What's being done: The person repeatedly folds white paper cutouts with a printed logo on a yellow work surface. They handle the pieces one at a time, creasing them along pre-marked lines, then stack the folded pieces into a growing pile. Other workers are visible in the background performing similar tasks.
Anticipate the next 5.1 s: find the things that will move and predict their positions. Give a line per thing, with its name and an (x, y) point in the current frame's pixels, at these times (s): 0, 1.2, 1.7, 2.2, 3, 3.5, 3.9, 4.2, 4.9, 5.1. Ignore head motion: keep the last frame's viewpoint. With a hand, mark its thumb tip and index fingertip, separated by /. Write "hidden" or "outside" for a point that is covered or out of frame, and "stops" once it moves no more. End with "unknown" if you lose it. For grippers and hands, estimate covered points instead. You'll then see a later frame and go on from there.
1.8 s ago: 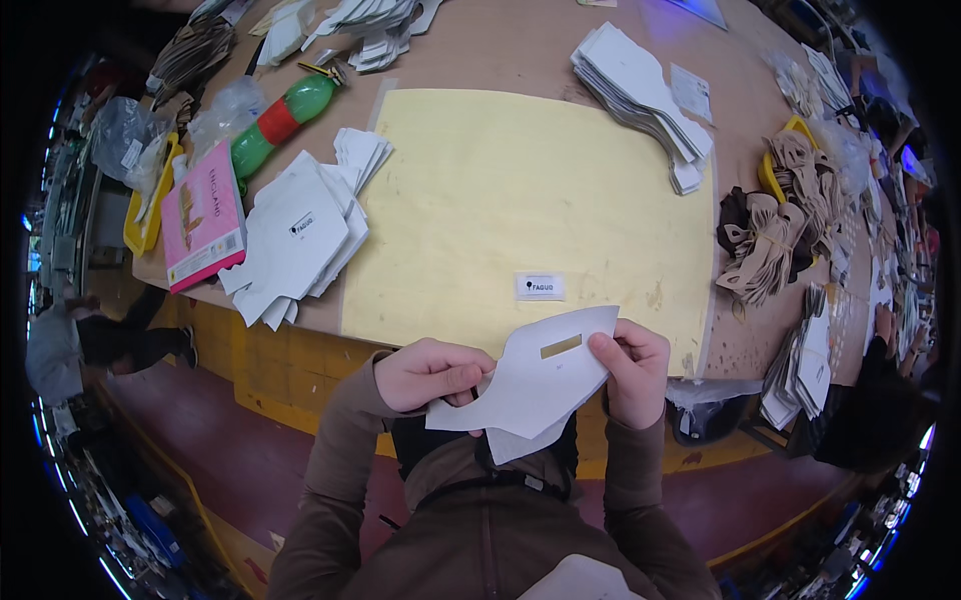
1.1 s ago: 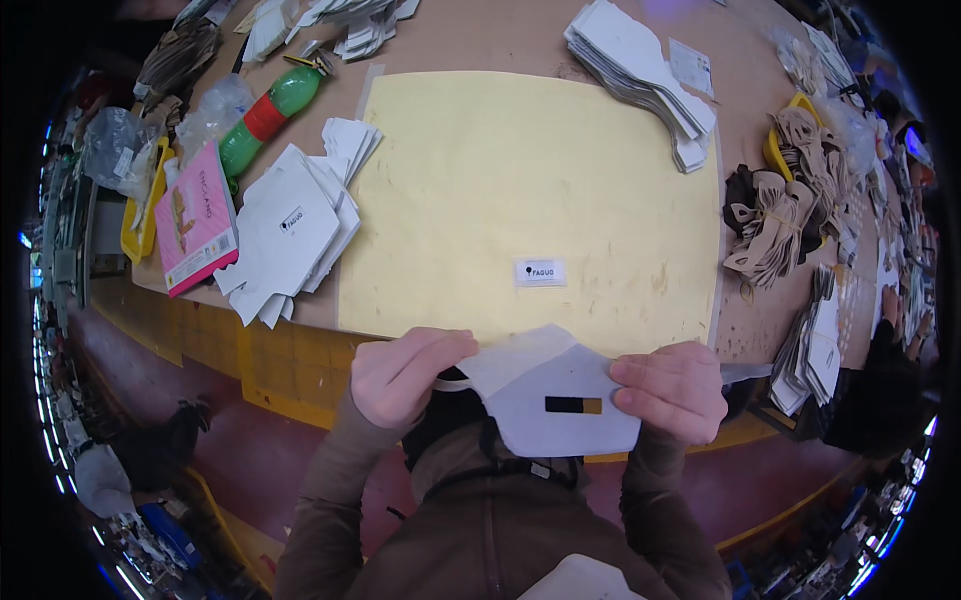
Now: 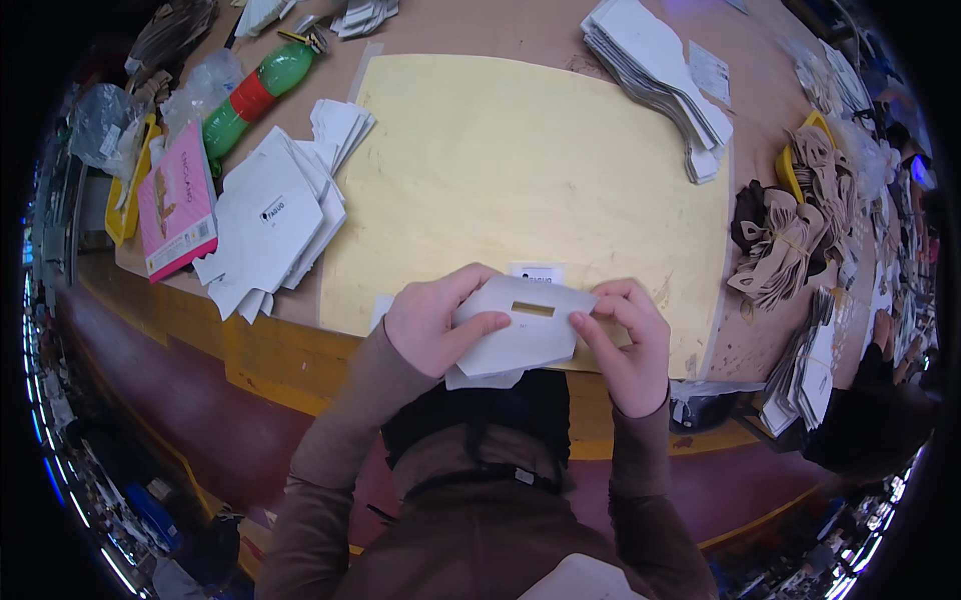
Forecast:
white cutout with rectangular window: (514, 330) (526, 305) stops
left hand: (498, 321)/(495, 287) (506, 305)/(495, 241) (505, 305)/(492, 241) (504, 305)/(493, 239) (506, 302)/(497, 238) (510, 301)/(500, 245) (509, 302)/(499, 241) (512, 302)/(502, 248) (502, 290)/(486, 238) (497, 287)/(485, 250)
right hand: (574, 321)/(585, 315) (578, 300)/(591, 294) (577, 297)/(589, 293) (577, 296)/(590, 290) (578, 295)/(591, 292) (576, 294)/(593, 292) (571, 296)/(581, 275) (564, 303)/(567, 270) unknown

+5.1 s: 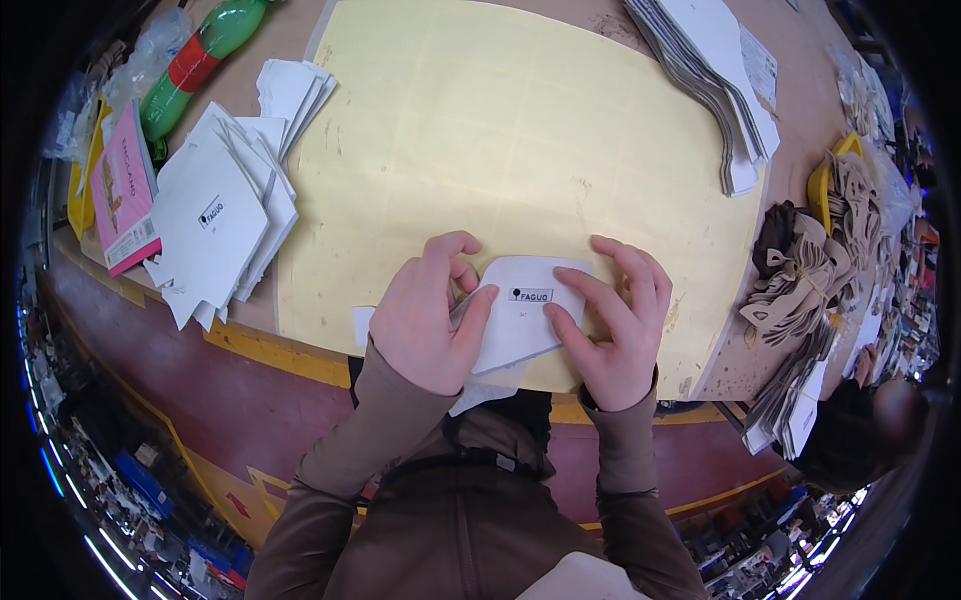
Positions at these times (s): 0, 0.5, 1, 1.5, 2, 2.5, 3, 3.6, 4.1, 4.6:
white cutout with rectangular window: (515, 316) (514, 317) (513, 315) (508, 312) (508, 307) (510, 302) (482, 341) (504, 300) (514, 305) (505, 309)
small FAGUO logo label: (530, 295) (530, 295) (530, 295) (530, 295) (530, 295) (530, 295) (536, 388) (533, 328) (556, 322) hidden
left hand: (483, 293)/(471, 251) (478, 291)/(481, 285) (486, 348)/(509, 303) (482, 350)/(505, 312) (467, 345)/(505, 299) (476, 325)/(491, 274) (457, 385)/(478, 388) (453, 261)/(444, 209) (496, 270)/(480, 242) (477, 307)/(496, 289)

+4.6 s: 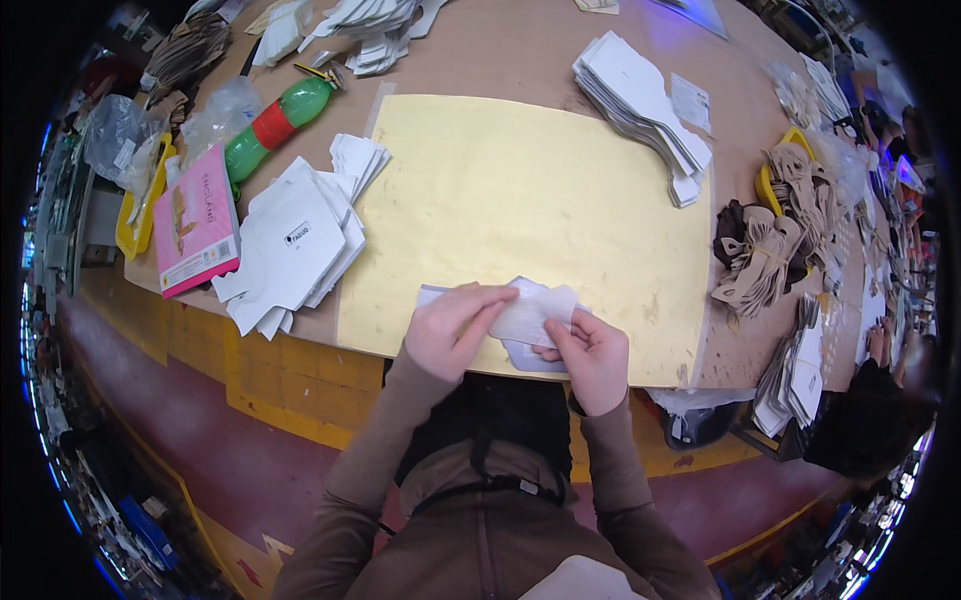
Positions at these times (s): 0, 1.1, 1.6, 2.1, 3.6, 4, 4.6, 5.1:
white cutout with rectangular window: (520, 319) (524, 310) (522, 314) (523, 375) hidden hidden hidden hidden
stack of white logo cutouts: (293, 243) (293, 243) (293, 243) (293, 243) (413, 310) (398, 325) (407, 344) (428, 331)
stack of white logo cutouts: (356, 160) (356, 160) (356, 160) (356, 160) (356, 160) (356, 160) (356, 160) (344, 220)
left hand: (498, 313)/(510, 298) (526, 377)/(556, 320) (519, 367)/(547, 320) (514, 389)/(540, 370) (424, 335)/(421, 275) (427, 340)/(411, 285) (401, 348)/(392, 292) (322, 260)/(300, 240)
right hand: (550, 326)/(548, 310) (543, 366)/(561, 312) (544, 358)/(563, 304) (608, 321)/(632, 271) (487, 318)/(511, 216) (441, 354)/(479, 233) (440, 336)/(438, 296) (476, 332)/(464, 304)

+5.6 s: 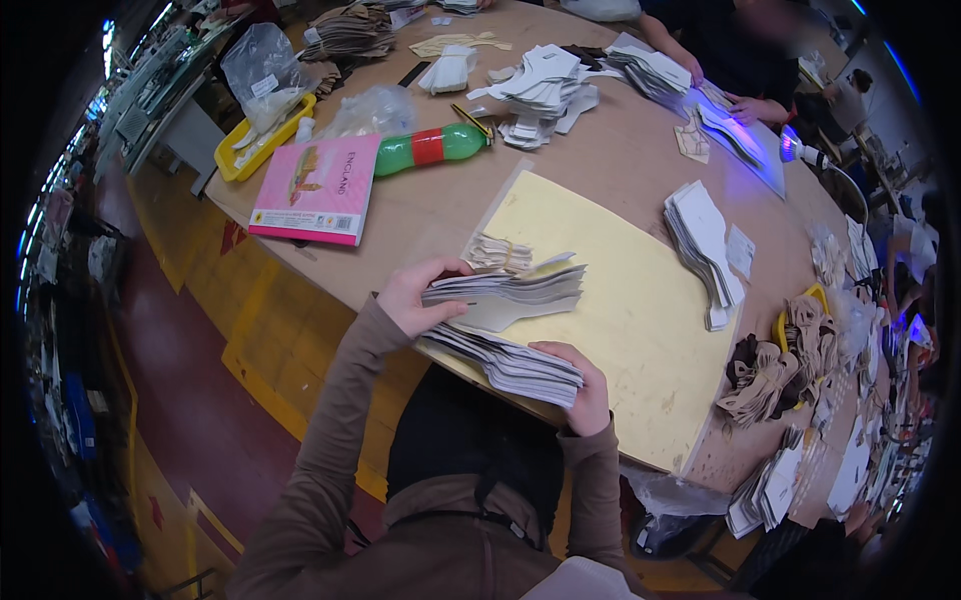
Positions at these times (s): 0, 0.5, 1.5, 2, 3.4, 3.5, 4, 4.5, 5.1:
white cutout with rectangular window: hidden hidden (470, 295) (519, 348) (644, 370) (651, 369) (649, 360) stops
small FAGUO logo label: hidden hidden (489, 291) (543, 341) (662, 368) (672, 365) (658, 346) stops
stack of white logo cutouts: (518, 367) (503, 333) (628, 372) (646, 366) stops
stack of white logo cutouts: (499, 294) (491, 291) (459, 263) (511, 296) (496, 314) (498, 313) (497, 307) (507, 333) (505, 367)
small cream bundle of labels: (499, 255) (501, 253) (482, 283) (482, 283) (482, 283) (482, 283) (482, 283) (482, 283) (474, 304)
left hand: (462, 301)/(466, 269) (464, 308)/(471, 275) (447, 291)/(442, 255) (480, 352)/(471, 310) (469, 338)/(461, 304) (470, 339)/(462, 304) (443, 309)/(456, 296) (484, 366)/(481, 317) (471, 298)/(478, 276)
right hand: (536, 378)/(534, 349) (509, 332)/(534, 287) (659, 355)/(671, 338) (569, 354)/(587, 349) (671, 374)/(687, 356) (679, 374)/(701, 353) (487, 333)/(463, 301) (540, 344)/(533, 302) (546, 349)/(536, 349)

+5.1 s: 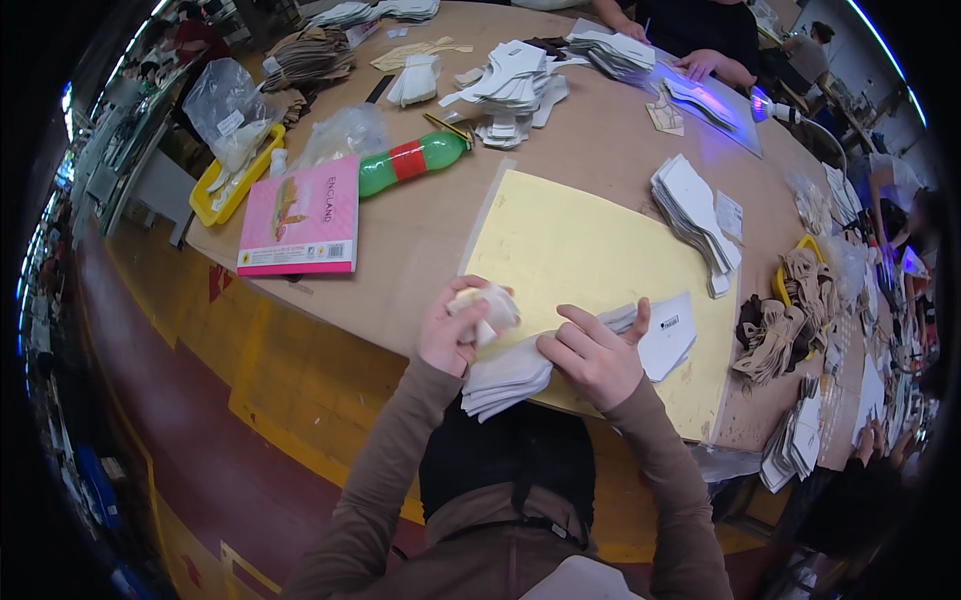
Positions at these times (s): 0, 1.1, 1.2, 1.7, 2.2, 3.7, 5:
stack of white logo cutouts: (522, 369) (492, 288) (493, 291) (482, 288) (458, 291) stops
thick stack of plain white cutouts: (695, 216) (683, 213) (679, 209) (662, 221) (535, 301) (782, 365) (655, 345)
thin stack of plain white cutouts: hidden hidden hidden hidden hidden (463, 409) (453, 391)
small cream bundle of labels: (485, 312) (371, 271) stops
left hand: (479, 306)/(481, 283) (495, 304)/(497, 286) (494, 304)/(497, 285) (496, 315)/(462, 277) (497, 311)/(513, 273) (431, 366)/(463, 338) (419, 360)/(447, 323)
right hand: (562, 344)/(552, 346) (695, 213)/(714, 215) (687, 222)/(709, 222) (668, 246)/(694, 214) (571, 358)/(606, 292) (770, 396)/(798, 385) (639, 375)/(629, 348)

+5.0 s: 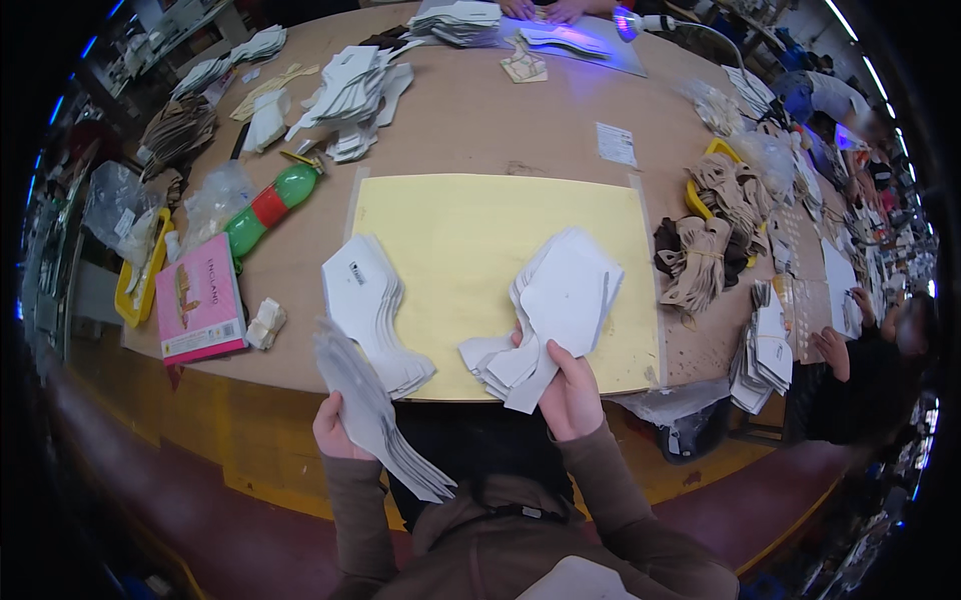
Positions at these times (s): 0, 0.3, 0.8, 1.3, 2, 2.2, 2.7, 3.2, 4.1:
stack of white logo cutouts: (503, 357) (503, 357) (508, 360) (501, 333) (430, 255) (422, 286) (431, 363) (476, 300) (511, 289)
stack of white logo cutouts: (368, 304) (368, 304) (405, 348) (382, 294) (397, 284) (414, 340) (397, 303) (422, 295) (396, 316)
thick stack of plain white cutouts: (566, 304) (562, 315) (561, 306) (527, 275) (417, 283) (428, 333) (420, 341) (456, 299) (537, 279)
thin stack of plain white cutouts: (371, 412) (354, 299) (369, 296) (394, 284) (402, 289) (419, 343) (408, 322) (436, 297) (421, 303)
left hand: (330, 394)/(344, 350) (337, 310)/(315, 273) (369, 306)/(322, 272) (399, 298)/(365, 267) (414, 291)/(388, 265) (400, 302)/(381, 274) (415, 420)/(399, 330) (451, 319)/(395, 273) (418, 314)/(374, 288)
right hand: (551, 343)/(537, 317) (563, 362)/(560, 327) (555, 341)/(595, 305) (527, 311)/(560, 252) (444, 332)/(447, 273) (453, 286)/(477, 243) (443, 422)/(476, 276) (459, 341)/(503, 267) (517, 309)/(535, 272)

